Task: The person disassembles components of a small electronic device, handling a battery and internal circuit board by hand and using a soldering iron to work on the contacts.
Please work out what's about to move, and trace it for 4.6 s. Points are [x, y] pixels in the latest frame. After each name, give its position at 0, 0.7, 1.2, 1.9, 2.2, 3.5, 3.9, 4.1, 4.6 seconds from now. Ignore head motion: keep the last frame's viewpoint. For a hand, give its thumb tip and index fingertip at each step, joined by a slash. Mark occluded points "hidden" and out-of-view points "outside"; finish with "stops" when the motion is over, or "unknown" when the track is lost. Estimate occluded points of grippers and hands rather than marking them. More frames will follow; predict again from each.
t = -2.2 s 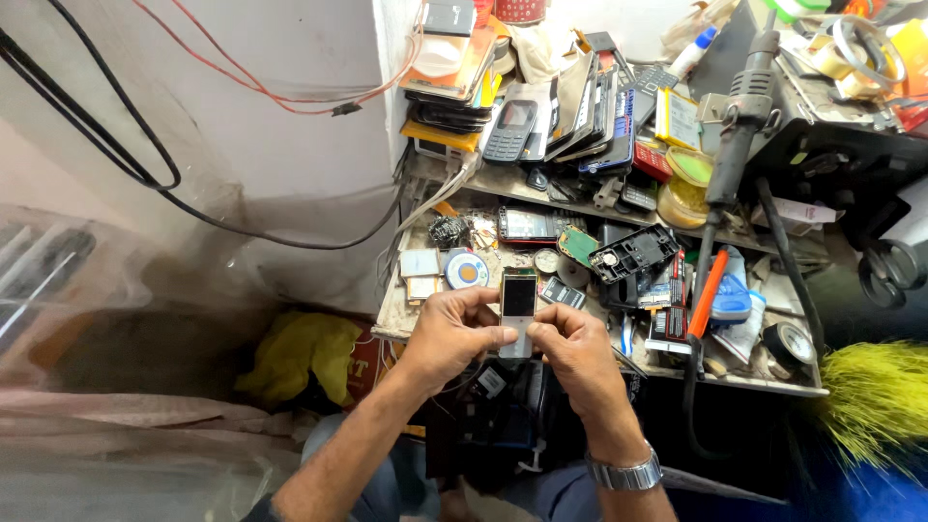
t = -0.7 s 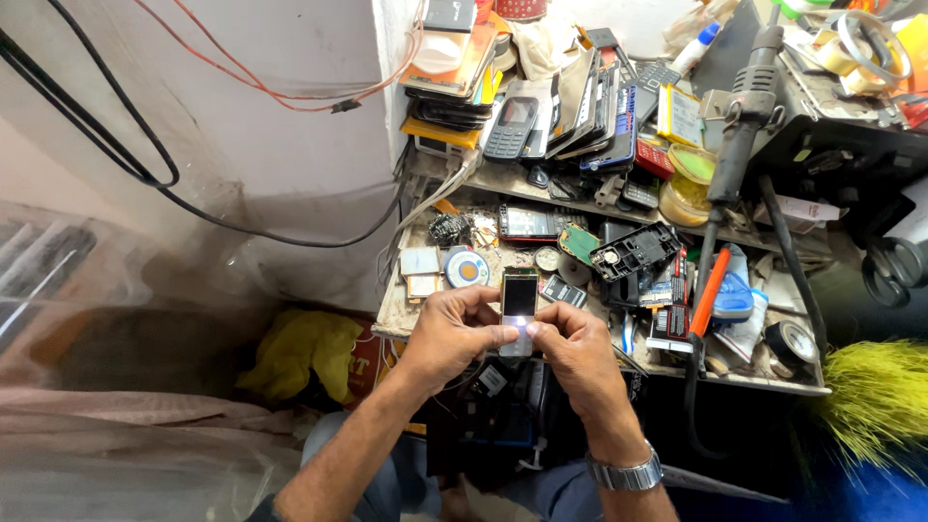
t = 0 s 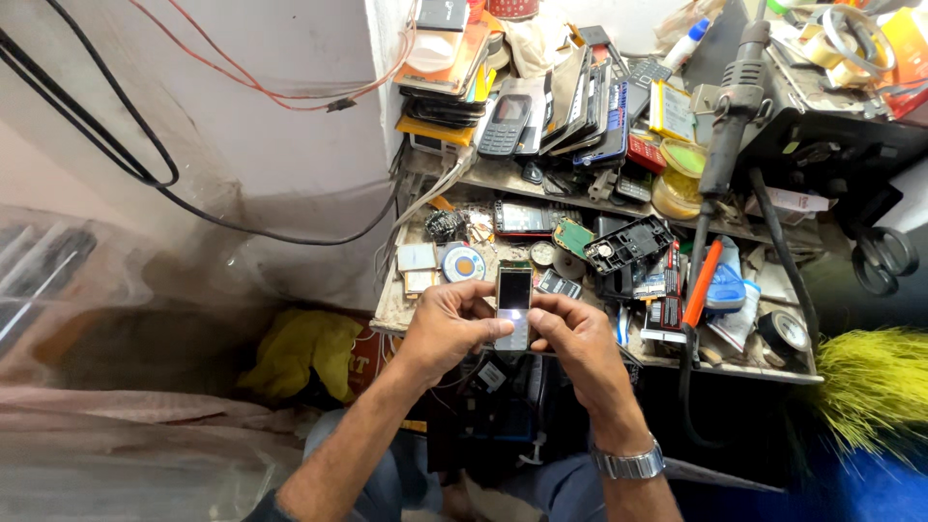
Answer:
left hand: [510, 327]/[513, 294] [513, 336]/[517, 300] [510, 338]/[518, 303] [511, 337]/[518, 304] [512, 338]/[518, 303] [509, 338]/[513, 300] [509, 330]/[516, 289] [525, 326]/[507, 282] [536, 313]/[499, 255]
right hand: [534, 315]/[521, 306] [522, 296]/[529, 320] [522, 300]/[530, 315] [520, 321]/[522, 307] [536, 298]/[530, 301] [548, 311]/[534, 302] [525, 326]/[525, 290] [524, 321]/[534, 292] [518, 330]/[526, 313]

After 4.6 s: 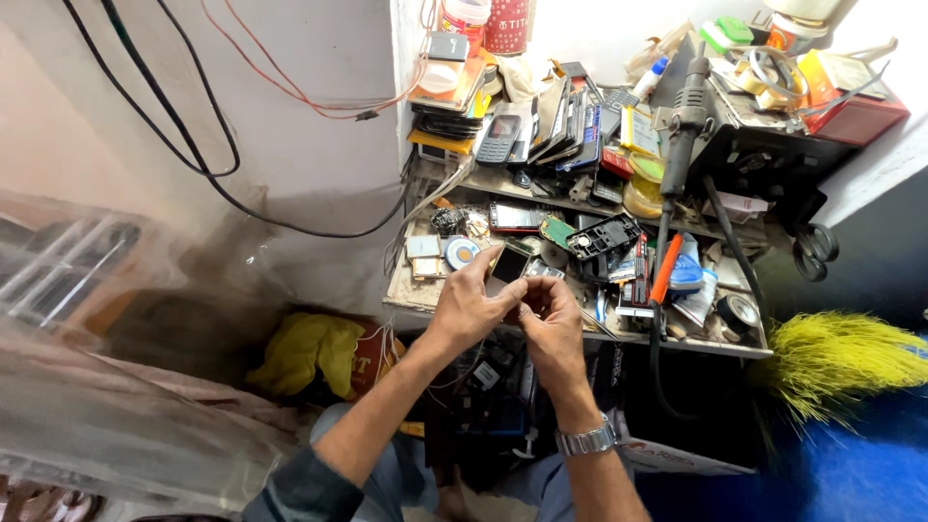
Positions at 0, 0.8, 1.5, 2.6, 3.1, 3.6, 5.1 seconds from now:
green phone circuit board with white keypad: [503, 277] [481, 285] [492, 295] [479, 293] stops
small phone LCD screen: [509, 265] [493, 277] [503, 295] [493, 295] stops
yellow and white phone battery: hidden [557, 292] [537, 304] stops
metal tweezers: [597, 325] hidden hidden [569, 299] [592, 277] [589, 264] [587, 303]
left hand: [529, 280]/[497, 235] [492, 296]/[484, 257] [503, 313]/[508, 270] [486, 304]/[490, 273] [418, 382]/[418, 362] [468, 326]/[469, 309] [495, 296]/[503, 263]
right hand: [514, 300]/[520, 285] [565, 285]/[569, 276] [521, 321]/[550, 302] [579, 305]/[585, 298] [585, 290]/[586, 281] [572, 260]/[576, 251] [557, 288]/[560, 279]

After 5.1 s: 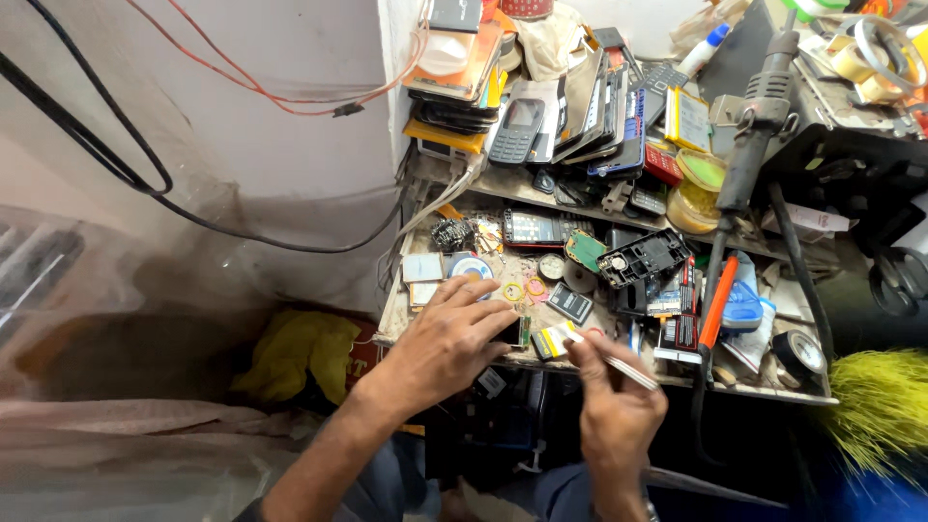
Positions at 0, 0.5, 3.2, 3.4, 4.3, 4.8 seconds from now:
metal tweezers: [618, 362] [557, 383] [598, 345] stops
blue-handled soldering iron: hidden hidden hidden hidden [661, 453] [577, 357]
right hand: [581, 347]/[585, 334] [539, 372]/[545, 363] unknown

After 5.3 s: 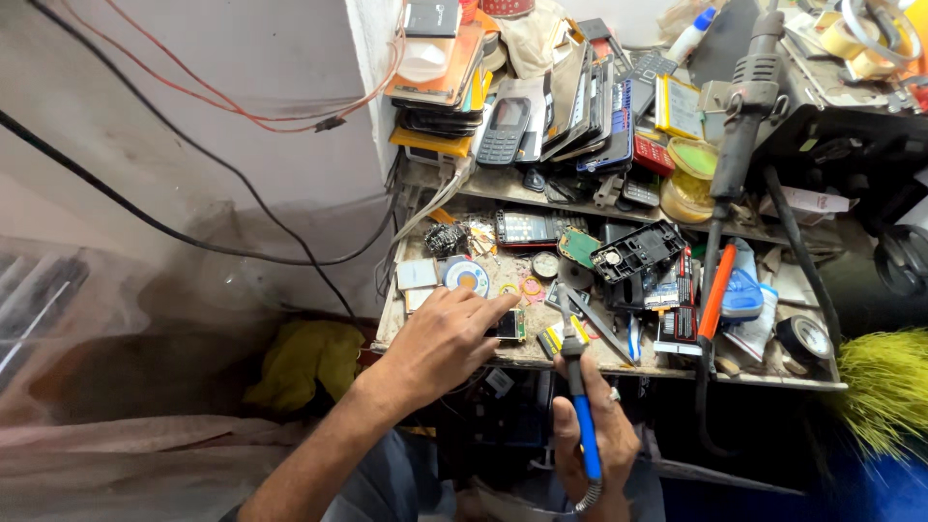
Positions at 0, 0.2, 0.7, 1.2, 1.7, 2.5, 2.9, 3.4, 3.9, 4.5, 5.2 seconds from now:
small phone LCD screen: [503, 325] [500, 325] [502, 327] [498, 329] [498, 328] [498, 327] [498, 328] [499, 328] [498, 328] [497, 326] [640, 479]
blue-handled soldering iron: [577, 384] [567, 399] [564, 411] [561, 413] [555, 413] [553, 415] [553, 412] [553, 411] [553, 413] [570, 420] outside
left hand: [495, 353]/[510, 293] [497, 354]/[506, 302] [499, 348]/[493, 310] [497, 351]/[497, 313] [498, 348]/[496, 310] [497, 350]/[495, 311] [497, 350]/[497, 310] [497, 349]/[497, 311] [497, 349]/[496, 312] [497, 350]/[497, 308] [649, 481]/[640, 479]
right hand: [557, 396]/[588, 358] [551, 400]/[574, 372] [547, 400]/[571, 382] [545, 402]/[559, 388] [537, 405]/[551, 391] [536, 406]/[549, 390] [536, 405]/[548, 388] [535, 405]/[548, 387] [535, 404]/[547, 387] [555, 410]/[567, 395] outside

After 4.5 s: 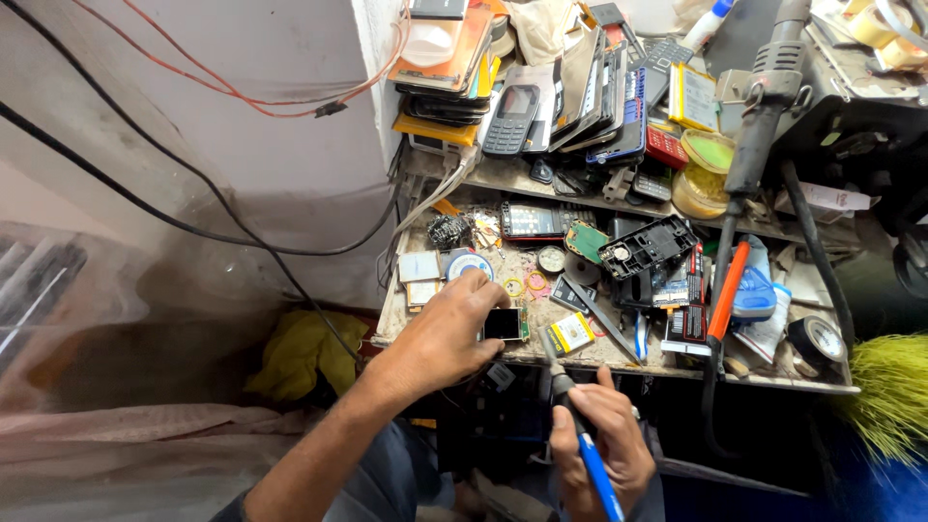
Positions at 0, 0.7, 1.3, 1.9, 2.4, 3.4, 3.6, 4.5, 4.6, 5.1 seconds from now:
small phone LCD screen: [502, 323] [658, 486] hidden hidden hidden hidden hidden hidden hidden hidden
blue-handled soldering iron: [576, 421] outside outside [588, 426] [578, 413] stops
left hand: [502, 347]/[503, 305] [652, 483]/[643, 481] [582, 431]/[583, 411] [513, 344]/[510, 320] [512, 336]/[509, 309] stops
right hand: [560, 410]/[573, 395] outside outside/[692, 512] [573, 407]/[587, 395] [564, 403]/[577, 389] [561, 400]/[575, 389] stops

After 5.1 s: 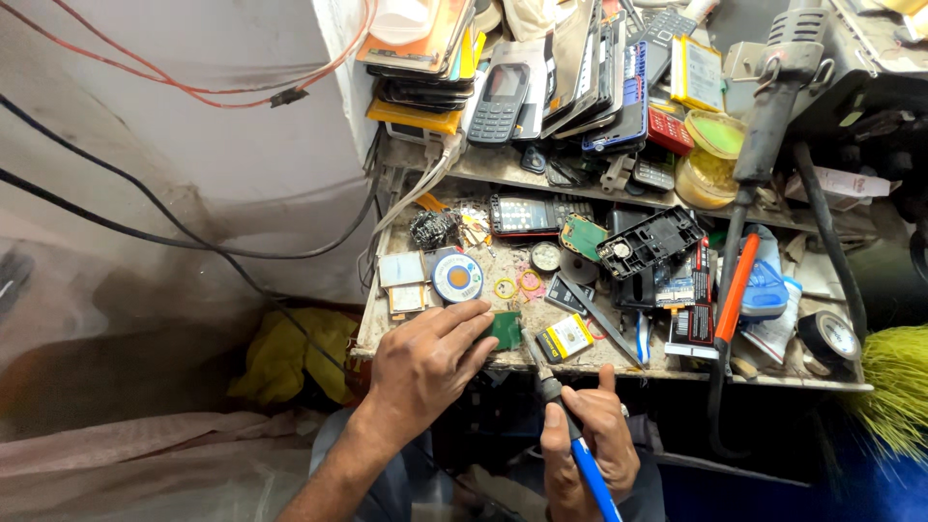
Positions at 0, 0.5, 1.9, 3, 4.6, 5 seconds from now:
blue-handled soldering iron: [567, 423] [567, 424] [570, 425] [603, 440] [595, 395] [640, 429]
left hand: [490, 342]/[487, 315] [490, 341]/[486, 314] [489, 343]/[486, 315] [505, 360]/[504, 320] outside [383, 330]/[376, 292]
right hand: [554, 407]/[565, 394] [554, 406]/[565, 395] [556, 404]/[568, 393] [594, 425]/[603, 406] [587, 409]/[608, 379] [608, 455]/[615, 421]

